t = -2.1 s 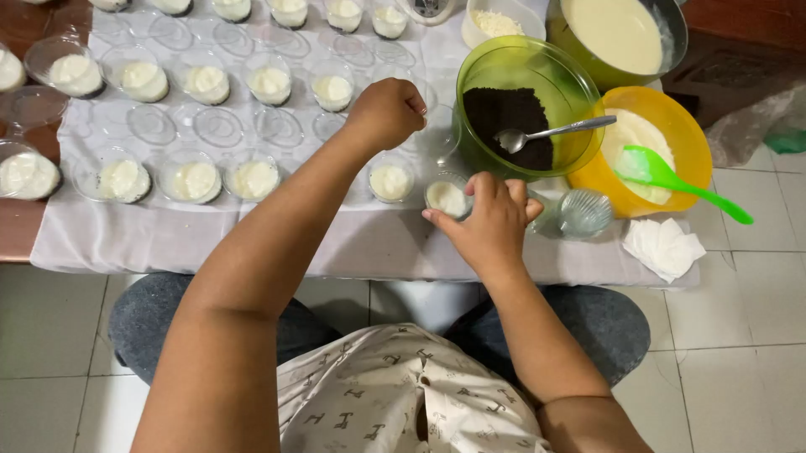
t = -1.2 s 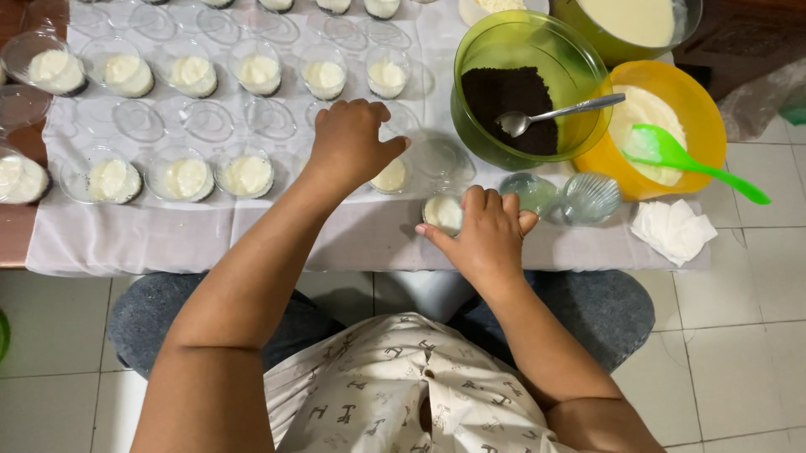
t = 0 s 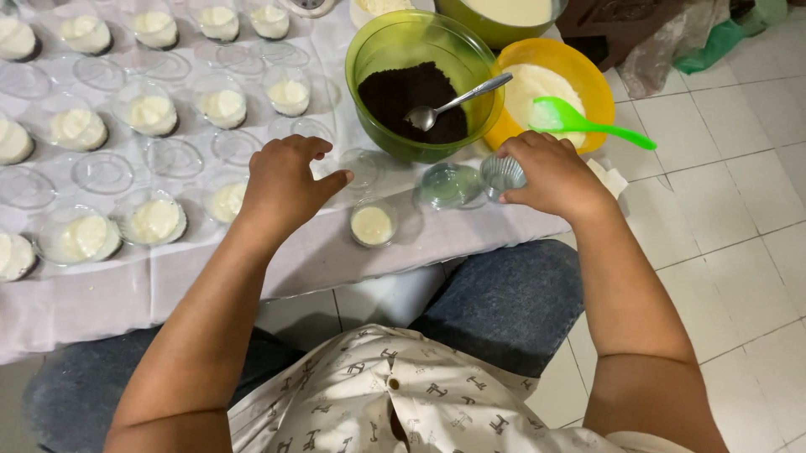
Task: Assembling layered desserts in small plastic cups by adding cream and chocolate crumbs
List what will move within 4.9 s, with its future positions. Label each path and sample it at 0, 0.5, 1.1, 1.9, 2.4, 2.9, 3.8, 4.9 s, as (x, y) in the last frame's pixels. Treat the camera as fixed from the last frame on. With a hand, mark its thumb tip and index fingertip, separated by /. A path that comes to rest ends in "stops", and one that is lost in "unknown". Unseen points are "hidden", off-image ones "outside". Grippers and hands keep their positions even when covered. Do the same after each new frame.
metal spoon: (457, 101) (457, 101) (457, 101) (464, 86) (455, 104) (463, 108) (475, 70) (469, 100)
clear lidded plastic cup: (502, 176) (508, 172) (484, 108) (310, 145) (302, 136) (323, 129) (427, 86) (421, 114)
left hand: (340, 176)/(324, 150) (348, 173)/(332, 149) (390, 129)/(387, 96) (290, 95)/(326, 112) (278, 91)/(304, 109) (301, 80)/(327, 101) (391, 16)/(441, 61) (396, 44)/(434, 92)
right hand: (505, 200)/(503, 160) (506, 196)/(500, 151) (484, 118)/(499, 77) (486, 83)/(483, 86) (472, 110)/(470, 107) (482, 114)/(480, 111) (502, 63)/(505, 67) (496, 86)/(497, 87)

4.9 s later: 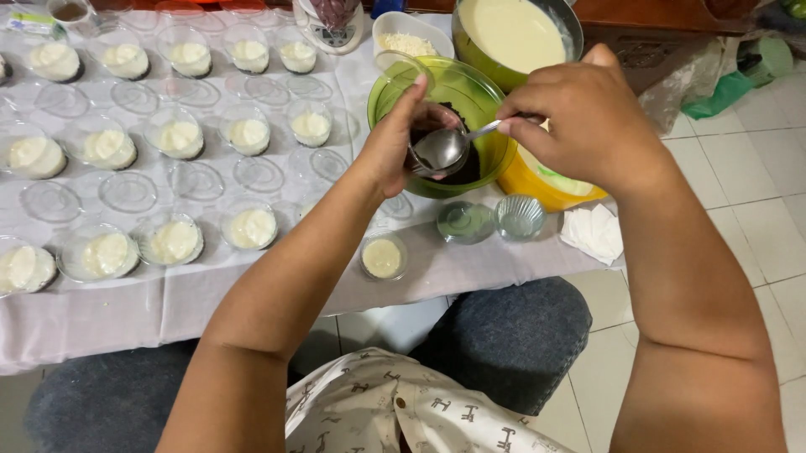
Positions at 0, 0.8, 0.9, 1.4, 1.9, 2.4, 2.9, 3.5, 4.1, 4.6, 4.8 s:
metal spoon: (481, 131) (453, 133) (454, 132) (509, 120) (487, 150) stops
green plastic ladle: (554, 175) (554, 175) (554, 175) (554, 175) (591, 169) (615, 123) (597, 141) (588, 117) (558, 150) (598, 151) (612, 155)
clear lidded plastic cup: (437, 142) (403, 124) (404, 123) (378, 122) (381, 132) (383, 127) (384, 127) (383, 129) (379, 134) (438, 110) (482, 99)
left hand: (415, 77)/(448, 121) (352, 139)/(381, 96) (347, 125)/(385, 93) (324, 82)/(381, 91) (349, 85)/(388, 107) (355, 86)/(390, 105) (357, 85)/(391, 105) (355, 87)/(390, 107) (355, 87)/(387, 110) (425, 52)/(445, 81) (476, 50)/(493, 75)
right hand: (507, 119)/(508, 119) (479, 129)/(488, 132) (478, 129)/(487, 131) (533, 125)/(533, 117) (601, 168)/(604, 164) (635, 133)/(629, 134) (613, 150)/(604, 138) (603, 127)/(601, 133) (564, 153)/(556, 153) (609, 162)/(608, 158) (623, 170)/(617, 168)

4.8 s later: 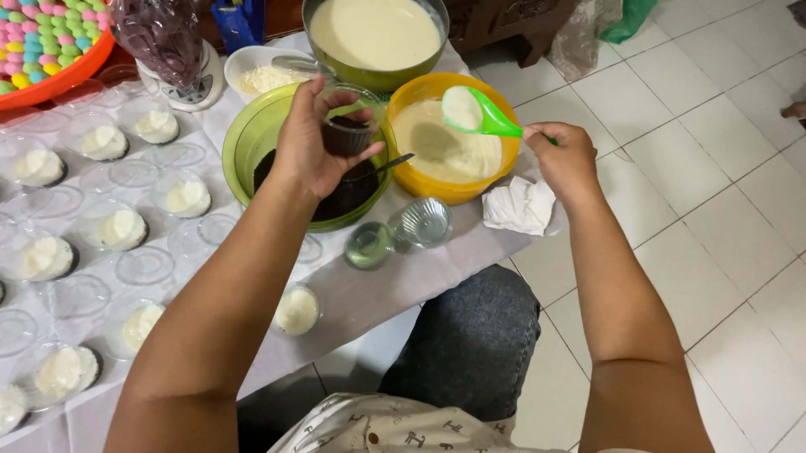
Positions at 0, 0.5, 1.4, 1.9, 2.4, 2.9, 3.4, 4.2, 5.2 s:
green plastic ladle: (511, 128) (562, 92) (531, 44) (536, 42) (531, 58) (506, 146) (430, 166) stops
clear lidded plastic cup: (349, 121) (408, 101) (437, 91) (436, 93) (435, 98) (322, 114) (201, 232) (219, 341) (225, 350)
left hand: (315, 77)/(354, 91) (382, 55)/(414, 76) (396, 53)/(439, 56) (392, 58)/(437, 61) (413, 61)/(441, 72) (292, 85)/(326, 83) (185, 204)/(214, 190) (130, 349)/(125, 335) (124, 372)/(116, 367)
right hand: (531, 137)/(527, 136) (587, 101)/(581, 94) (554, 44)/(548, 31) (559, 52)/(558, 36) (557, 73)/(548, 64) (526, 147)/(530, 146) (226, 271)/(194, 175) (262, 351)/(211, 320) (300, 264)/(282, 242)

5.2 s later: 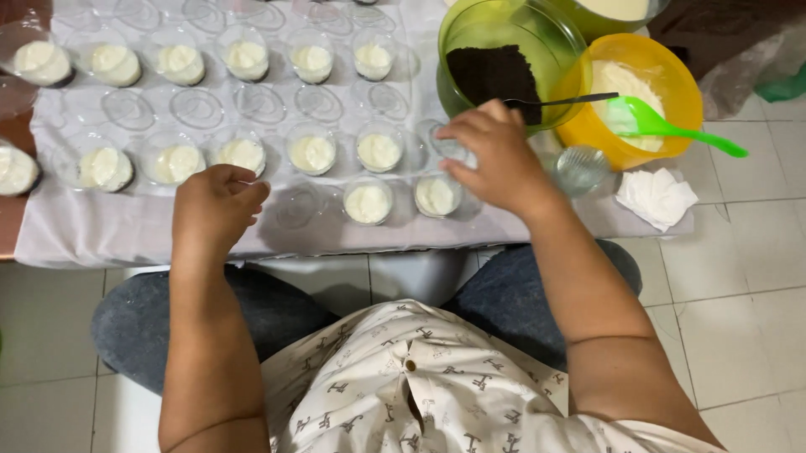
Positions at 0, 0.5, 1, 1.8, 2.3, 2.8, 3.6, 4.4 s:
metal spoon: (557, 102) (557, 102) (557, 102) (557, 102) (557, 102) (557, 102) (532, 100) (513, 76)
clear lidded plastic cup: (581, 170) (567, 162) (570, 163) (569, 165) (569, 163) (635, 137) (379, 95) (393, 95)
left hand: (263, 191)/(251, 185) (381, 173)/(382, 156) (427, 170)/(419, 156) (423, 173)/(415, 156) (424, 174)/(418, 158) (433, 173)/(427, 172) (351, 51)/(380, 66) (369, 59)/(397, 71)
right hand: (444, 167)/(440, 138) (554, 189)/(564, 142) (560, 186)/(567, 135) (571, 179)/(569, 133) (569, 191)/(567, 144) (619, 174)/(624, 105) (562, 94)/(557, 99) (530, 84)/(527, 80)

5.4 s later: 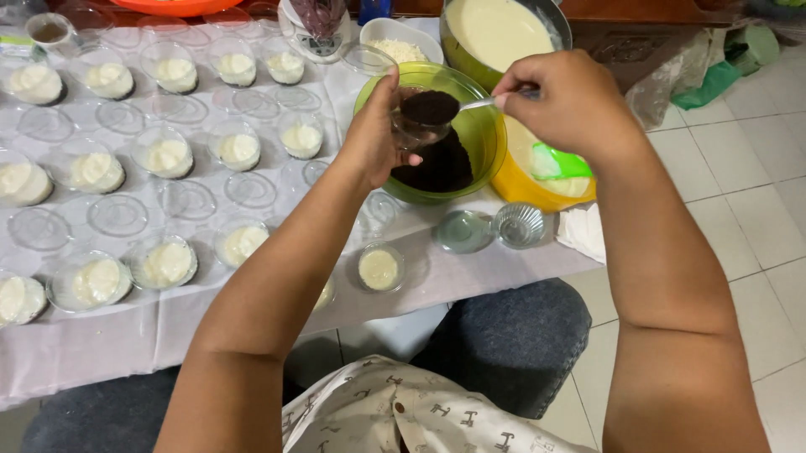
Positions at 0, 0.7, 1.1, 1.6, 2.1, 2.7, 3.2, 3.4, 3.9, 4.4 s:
metal spoon: (476, 104) (453, 133) (446, 147) (432, 136) (428, 128) (433, 117) (485, 87) (486, 120) (458, 162) (465, 161)
green plastic ladle: (579, 166) (579, 166) (579, 166) (579, 166) (579, 166) (579, 166) (579, 166) (579, 166) (579, 166) (596, 165)
clear lidded plastic cup: (419, 122) (417, 159) (406, 143) (387, 128) (387, 163) (390, 140) (349, 116) (360, 107) (395, 125) (387, 120)
left hand: (388, 69)/(427, 92) (392, 109)/(432, 134) (365, 119)/(403, 111) (344, 125)/(370, 99) (381, 115)/(410, 152) (362, 97)/(405, 116) (312, 84)/(357, 88) (321, 70)/(371, 81) (357, 81)/(407, 90) (357, 74)/(398, 91)
right hand: (507, 103)/(503, 96) (480, 122)/(477, 119) (473, 140)/(475, 134) (457, 133)/(459, 132) (453, 110)/(448, 106) (451, 106)/(454, 109) (513, 90)/(509, 77) (502, 113)/(509, 121) (481, 171)/(472, 170) (592, 174)/(589, 171)

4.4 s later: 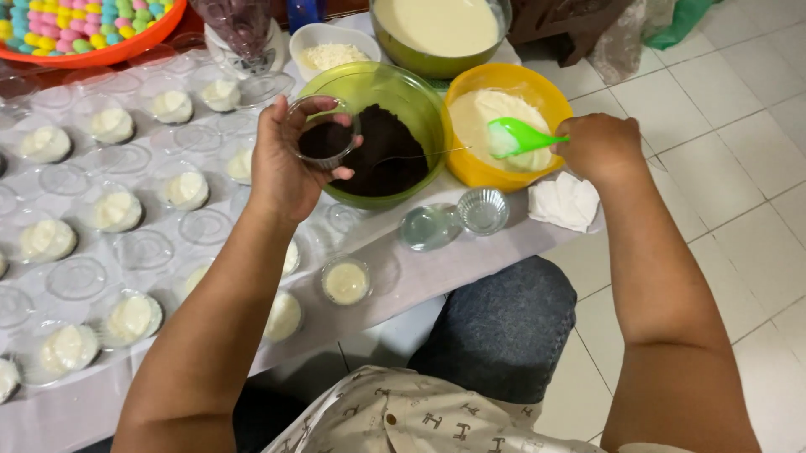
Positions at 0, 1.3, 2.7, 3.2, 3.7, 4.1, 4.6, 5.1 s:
green plastic ladle: (548, 140) (555, 118) (619, 111) (621, 116) (644, 58) (635, 52) (631, 53) (639, 45)
clear lidded plastic cup: (322, 133) (370, 118) (477, 97) (476, 98) (502, 101) (493, 94) (491, 95) (501, 95)
left hand: (276, 93)/(329, 100) (337, 70)/(374, 88) (454, 53)/(480, 72) (453, 55)/(481, 75) (485, 50)/(507, 69) (467, 48)/(500, 65) (464, 49)/(500, 64) (472, 50)/(515, 75)
right hand: (560, 144)/(558, 141) (555, 135)/(550, 128) (624, 129)/(617, 121) (625, 133)/(617, 125) (636, 74)/(630, 61) (625, 70)/(621, 52) (623, 77)/(621, 57) (633, 74)/(632, 56)

